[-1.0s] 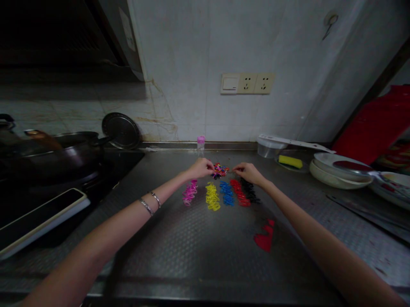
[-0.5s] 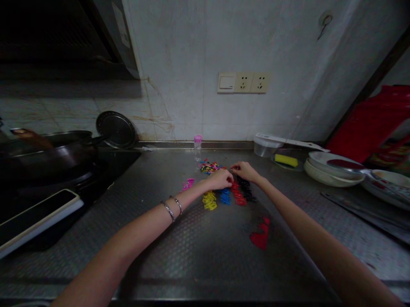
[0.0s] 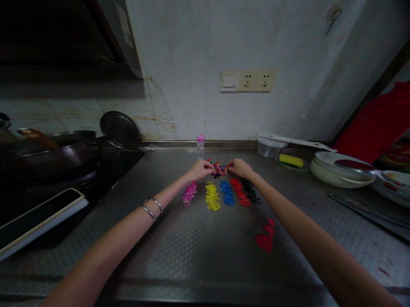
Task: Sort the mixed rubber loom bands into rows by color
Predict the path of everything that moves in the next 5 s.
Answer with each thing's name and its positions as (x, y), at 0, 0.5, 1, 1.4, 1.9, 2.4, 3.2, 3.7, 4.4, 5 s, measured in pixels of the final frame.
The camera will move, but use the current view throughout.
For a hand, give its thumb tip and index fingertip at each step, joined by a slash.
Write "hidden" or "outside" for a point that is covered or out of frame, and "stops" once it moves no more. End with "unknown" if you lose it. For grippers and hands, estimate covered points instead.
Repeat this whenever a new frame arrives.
red loom band: (227, 168) (227, 168) (236, 179) hidden hidden hidden hidden hidden hidden hidden
pink loom band: hidden hidden hidden (214, 173) (207, 169) (188, 182) hidden hidden hidden hidden
pink loom band: hidden hidden hidden hidden hidden (215, 168) (200, 171) (189, 182) hidden hidden
left hand: (214, 171)/(216, 172) (198, 169)/(200, 169) (209, 176)/(211, 176) (213, 176)/(214, 178) (208, 169)/(209, 170) (189, 182)/(190, 183) (183, 170)/(185, 171) (189, 168)/(190, 170) stops
right hand: (229, 168)/(228, 168) (234, 168)/(231, 168) (240, 181)/(235, 182) (242, 181)/(238, 181) (239, 175)/(235, 175) (218, 170)/(215, 168) (202, 172)/(202, 172) (192, 185)/(191, 183) (229, 171)/(226, 170) (224, 174)/(224, 172)

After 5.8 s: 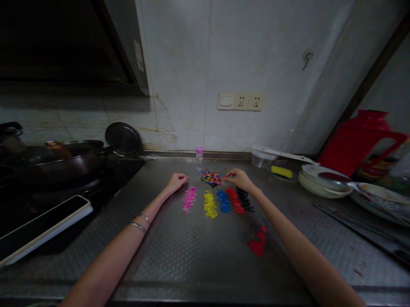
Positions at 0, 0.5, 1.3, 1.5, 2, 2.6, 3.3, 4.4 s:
pink loom band: hidden hidden (224, 180) (228, 182) (227, 182) (192, 188) hidden hidden
left hand: (188, 178)/(189, 181) (188, 177)/(189, 179) (223, 183)/(225, 183) (225, 186)/(228, 184) (225, 184)/(226, 185) (191, 187)/(193, 189) (183, 181)/(185, 183) (181, 180)/(183, 181)
right hand: (225, 179)/(225, 178) (231, 184)/(231, 183) (240, 182)/(238, 183) (241, 182)/(238, 183) (241, 183)/(238, 184) (240, 184)/(238, 185) (216, 176)/(216, 176) (201, 173)/(202, 174)

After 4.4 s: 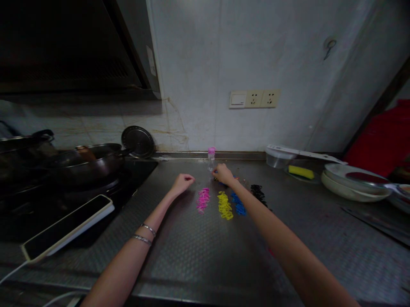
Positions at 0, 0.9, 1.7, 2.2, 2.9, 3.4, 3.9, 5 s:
red loom band: (213, 174) (211, 189) (244, 188) hidden hidden hidden hidden hidden
yellow loom band: hidden hidden (217, 174) (217, 172) (220, 189) hidden hidden hidden
left hand: (193, 180)/(196, 181) (194, 181)/(196, 182) (217, 176)/(218, 176) (217, 173)/(218, 174) (221, 187)/(221, 188) (220, 185)/(221, 184) (209, 176)/(210, 177) (206, 175)/(206, 176)
right hand: (213, 173)/(214, 174) (213, 193)/(211, 192) (247, 188)/(244, 188) (247, 187)/(245, 188) (248, 188)/(245, 189) (248, 188)/(245, 189) (239, 181)/(236, 180) (236, 182)/(230, 177)

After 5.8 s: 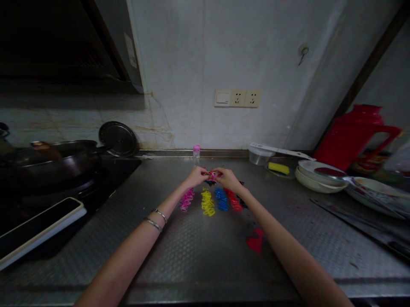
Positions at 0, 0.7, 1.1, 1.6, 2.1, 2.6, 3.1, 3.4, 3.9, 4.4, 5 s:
pink loom band: (211, 175) (212, 175) (212, 176) (210, 177) (189, 180) (185, 187) hidden hidden hidden hidden hidden
red loom band: (213, 176) (215, 176) (215, 176) (216, 177) (231, 180) (231, 185) hidden hidden hidden hidden hidden
left hand: (211, 177)/(212, 177) (210, 174)/(211, 175) (212, 175)/(212, 176) (211, 178)/(211, 178) (188, 179)/(188, 181) (183, 188)/(186, 188) (181, 184)/(184, 183) (184, 182)/(185, 183) stops
right hand: (216, 178)/(211, 173) (216, 178)/(215, 176) (214, 178)/(213, 177) (217, 178)/(216, 178) (232, 182)/(231, 183) (233, 185)/(230, 186) (217, 181)/(214, 181) (213, 183)/(211, 182) (212, 181)/(212, 183) (218, 179)/(218, 180) (219, 182)/(216, 181)

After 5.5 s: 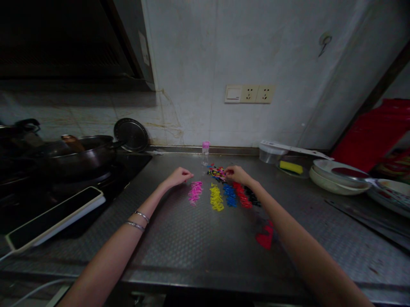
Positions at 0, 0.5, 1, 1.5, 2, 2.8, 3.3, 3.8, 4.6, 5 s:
pink loom band: (225, 172) (238, 173) (203, 184) hidden hidden hidden hidden hidden hidden hidden
black loom band: hidden hidden hidden hidden hidden (227, 175) (245, 178) hidden hidden hidden
right hand: (227, 176)/(223, 175) (240, 176)/(237, 174) (208, 188)/(203, 188) (217, 186)/(211, 183) (244, 177)/(240, 176) (250, 175)/(246, 174) (255, 174)/(252, 173) (253, 175)/(250, 174) (224, 179)/(221, 179) (222, 176)/(220, 177)

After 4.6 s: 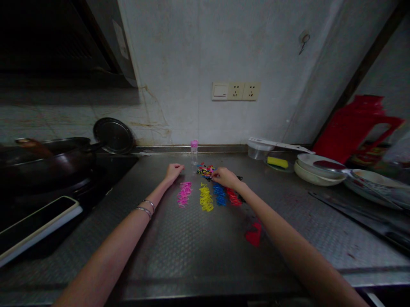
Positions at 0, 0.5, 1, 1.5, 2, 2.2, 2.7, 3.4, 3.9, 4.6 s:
black loom band: (212, 178) (211, 174) (235, 176) hidden hidden hidden hidden hidden hidden hidden
black loom band: hidden hidden hidden (208, 177) (208, 175) (216, 173) (234, 174) hidden hidden hidden
left hand: (184, 166)/(184, 169) (184, 166)/(185, 170) (190, 170)/(191, 172) (206, 179)/(208, 180) (206, 177)/(207, 179) (214, 173)/(216, 174) (232, 174)/(235, 174) (174, 168)/(176, 170) stops
right hand: (213, 179)/(211, 179) (212, 176)/(210, 176) (238, 174)/(236, 175) (236, 173)/(234, 173) (236, 171)/(234, 171) (237, 170)/(235, 169) (240, 168)/(238, 168) (229, 173)/(226, 171) (221, 174)/(219, 174) (216, 171)/(216, 172)

